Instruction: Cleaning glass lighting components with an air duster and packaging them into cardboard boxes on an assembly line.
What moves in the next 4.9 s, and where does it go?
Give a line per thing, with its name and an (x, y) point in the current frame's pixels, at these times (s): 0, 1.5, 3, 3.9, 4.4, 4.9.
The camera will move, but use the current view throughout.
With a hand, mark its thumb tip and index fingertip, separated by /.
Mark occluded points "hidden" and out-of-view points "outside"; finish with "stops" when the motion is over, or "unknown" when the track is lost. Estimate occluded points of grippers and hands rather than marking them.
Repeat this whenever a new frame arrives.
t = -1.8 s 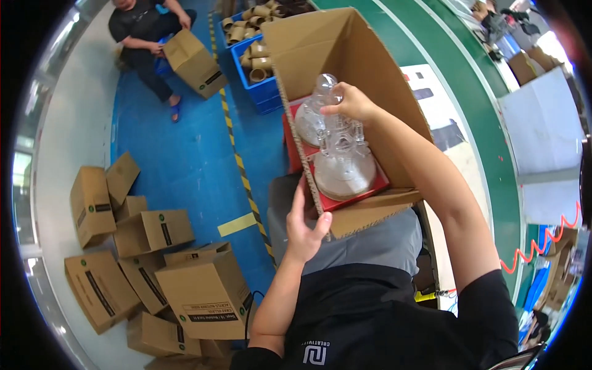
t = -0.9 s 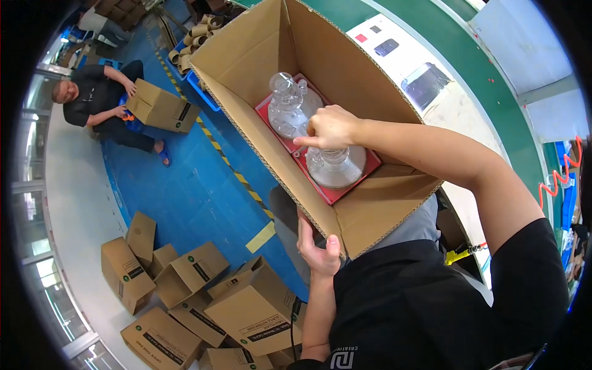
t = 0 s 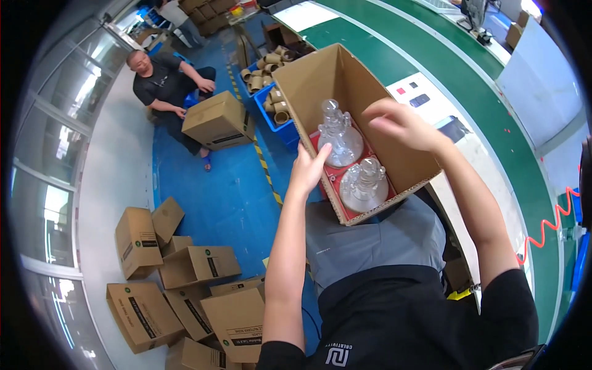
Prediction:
open brown cardboard box: (353, 132) (254, 239) (251, 166) stops
clear glass lamp component on red base: (364, 185) (260, 255) hidden hidden hidden hidden
open brown cardboard box: (236, 319) (236, 319) (236, 319) (248, 341) (248, 343) (270, 336)
left hand: (330, 144)/(310, 136) (242, 260)/(241, 258) (289, 310)/(292, 309) (291, 328)/(283, 329) (282, 336)/(277, 342) (281, 360)/(281, 369)
right hand: (377, 124)/(370, 117) (445, 180)/(448, 164) (437, 179)/(437, 155) (451, 171)/(451, 155) (450, 171)/(449, 155) (461, 173)/(461, 160)

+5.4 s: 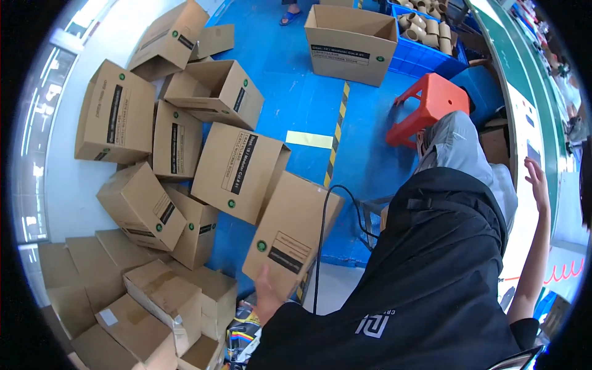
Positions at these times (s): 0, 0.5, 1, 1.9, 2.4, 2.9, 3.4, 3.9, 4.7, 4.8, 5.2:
open brown cardboard box: (291, 236) (378, 161) (447, 59) (517, 83) (530, 96) (532, 104) (513, 92) (517, 88) (524, 92) (527, 91) (555, 101)
left hand: (279, 283)/(280, 285) (272, 173)/(267, 169) (400, 30)/(391, 27) (513, 89)/(518, 89) (525, 120)/(526, 117) (526, 126)/(526, 122) (540, 100)/(543, 96) (539, 107)/(537, 107) (539, 109)/(537, 111) (539, 108)/(537, 109) (539, 115)/(534, 113)
right hand: (529, 162)/(525, 157) (482, 158)/(477, 153) (466, 159)/(461, 157) (475, 151)/(465, 152) (472, 148)/(462, 151) (474, 149)/(465, 151) (490, 156)/(482, 154) (516, 187)/(520, 185) (514, 188)/(519, 184) (513, 188)/(518, 183) (511, 193)/(516, 188)

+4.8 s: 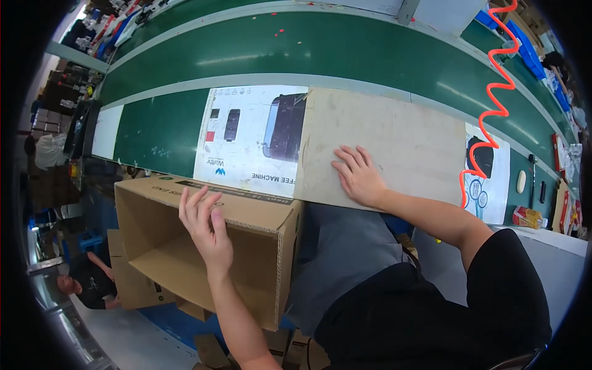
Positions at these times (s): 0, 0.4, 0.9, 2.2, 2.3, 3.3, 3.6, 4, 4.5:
open brown cardboard box: (209, 245) (197, 225) (207, 259) (206, 235) stops
left hand: (218, 208)/(221, 197) (231, 216)/(229, 202) (196, 218)/(164, 202) (192, 260)/(175, 258) (194, 261)/(177, 258) (194, 256)/(183, 261) (190, 258)/(180, 263) stops
right hand: (343, 176)/(337, 163) (351, 182)/(344, 169) (343, 175)/(337, 162) (213, 190)/(187, 175) (214, 188)/(186, 176) (238, 201)/(216, 180) (236, 204)/(211, 189) (237, 200)/(216, 188) (231, 193)/(213, 185)

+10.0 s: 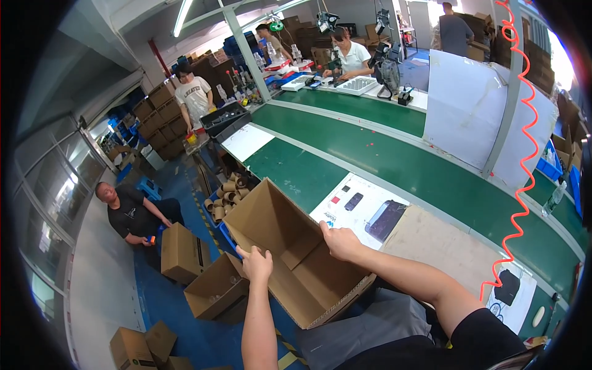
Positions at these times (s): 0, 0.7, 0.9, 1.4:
left hand: (268, 252)/(259, 253) (284, 257)/(271, 254) (282, 256)/(268, 251) (275, 252)/(260, 248)
right hand: (333, 245)/(328, 228) (331, 232)/(328, 222) (327, 231)/(324, 218) (325, 227)/(322, 217)

